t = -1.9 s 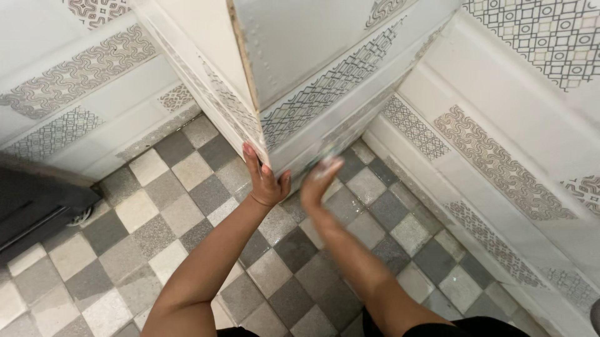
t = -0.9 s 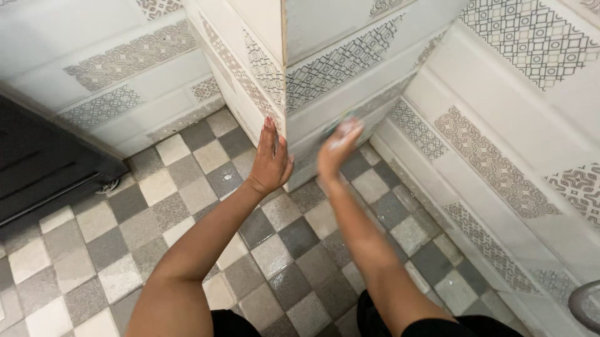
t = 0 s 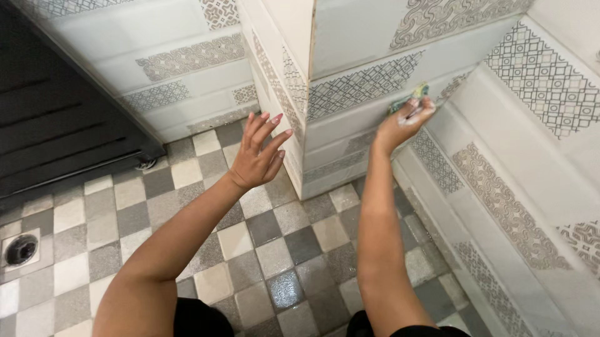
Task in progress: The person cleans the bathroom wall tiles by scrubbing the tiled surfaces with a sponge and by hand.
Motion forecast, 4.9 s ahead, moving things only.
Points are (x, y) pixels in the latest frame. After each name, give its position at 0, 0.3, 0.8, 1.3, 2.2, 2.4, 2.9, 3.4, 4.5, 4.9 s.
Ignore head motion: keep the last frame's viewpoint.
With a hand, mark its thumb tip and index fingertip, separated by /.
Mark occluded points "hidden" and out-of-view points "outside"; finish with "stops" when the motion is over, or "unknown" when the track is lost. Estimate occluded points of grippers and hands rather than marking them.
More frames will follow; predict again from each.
yellow and green sponge: (410, 100) (359, 114) (360, 139) (371, 139) (387, 146) (392, 149) (407, 135) (355, 165) (363, 160) (326, 177)
left hand: (281, 148)/(290, 131) (311, 131)/(312, 102) (332, 125)/(310, 106) (327, 137)/(305, 122) (313, 153)/(289, 141) (313, 156)/(288, 145) (312, 156)/(289, 149) (310, 157)/(287, 148) (301, 163)/(286, 144) (268, 154)/(251, 131)
right hand: (411, 102)/(412, 99) (363, 112)/(371, 106) (359, 142)/(363, 142) (372, 141)/(374, 140) (385, 149)/(387, 145) (386, 155)/(400, 149) (409, 137)/(413, 134) (353, 165)/(355, 167) (364, 160)/(368, 160) (327, 176)/(334, 173)

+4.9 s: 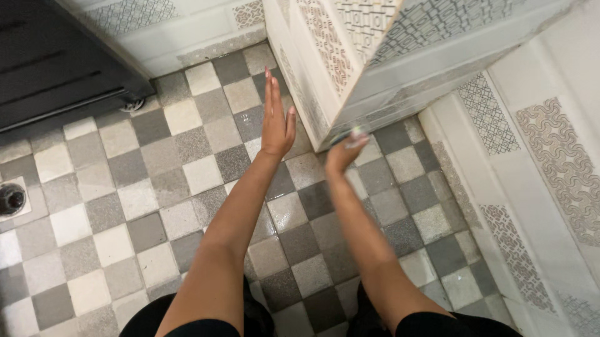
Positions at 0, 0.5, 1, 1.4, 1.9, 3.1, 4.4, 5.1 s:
yellow and green sponge: (352, 136) (351, 129) (333, 136) (317, 148) hidden hidden (447, 41) outside
left hand: (290, 108)/(273, 77) (300, 107)/(282, 81) (294, 104)/(278, 82) (280, 100)/(282, 92) (262, 178)/(267, 172) (269, 178)/(279, 174) (285, 157)/(293, 153) (303, 104)/(315, 91)
right hand: (354, 134)/(361, 131) (357, 125)/(363, 121) (343, 136)/(346, 133) (333, 131)/(316, 125) (319, 154)/(312, 156) (386, 118)/(390, 115) (435, 40)/(479, 21) outside

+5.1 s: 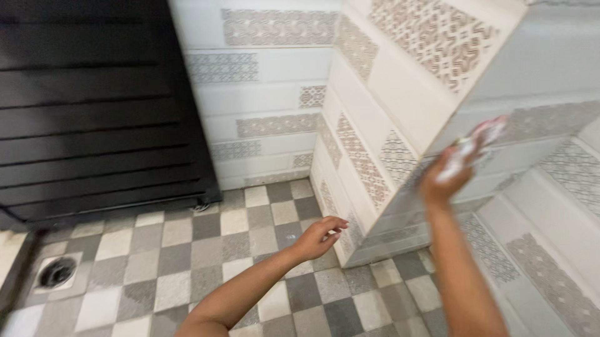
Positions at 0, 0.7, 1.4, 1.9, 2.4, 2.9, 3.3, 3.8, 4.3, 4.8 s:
yellow and green sponge: (459, 150) (483, 157) (419, 195) (434, 185) (414, 202) (405, 209) (446, 189) (496, 170) (413, 194) (400, 250)
left hand: (336, 235)/(346, 227) (341, 236)/(350, 228) (346, 234)/(353, 222) (346, 233)/(352, 221) (347, 235)/(354, 223) (347, 235)/(353, 223) (346, 228)/(354, 216) (346, 229)/(354, 220) (341, 239)/(347, 230) (333, 246)/(340, 236)
right hand: (455, 153)/(490, 136) (472, 157)/(500, 145) (415, 190)/(441, 178) (423, 189)/(448, 174) (410, 202)/(439, 193) (396, 211)/(419, 197) (453, 192)/(478, 186) (484, 167)/(522, 158) (406, 195)/(436, 178) (399, 252)/(403, 255)

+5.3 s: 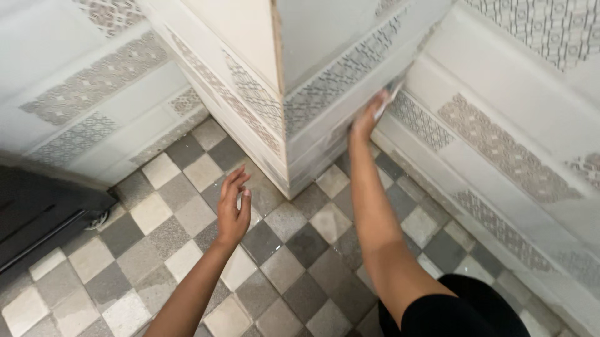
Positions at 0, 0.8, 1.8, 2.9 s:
yellow and green sponge: (335, 116) outside hidden hidden
left hand: (246, 190)/(249, 176) (215, 106)/(184, 52) unknown
right hand: (382, 95)/(388, 89) outside unknown

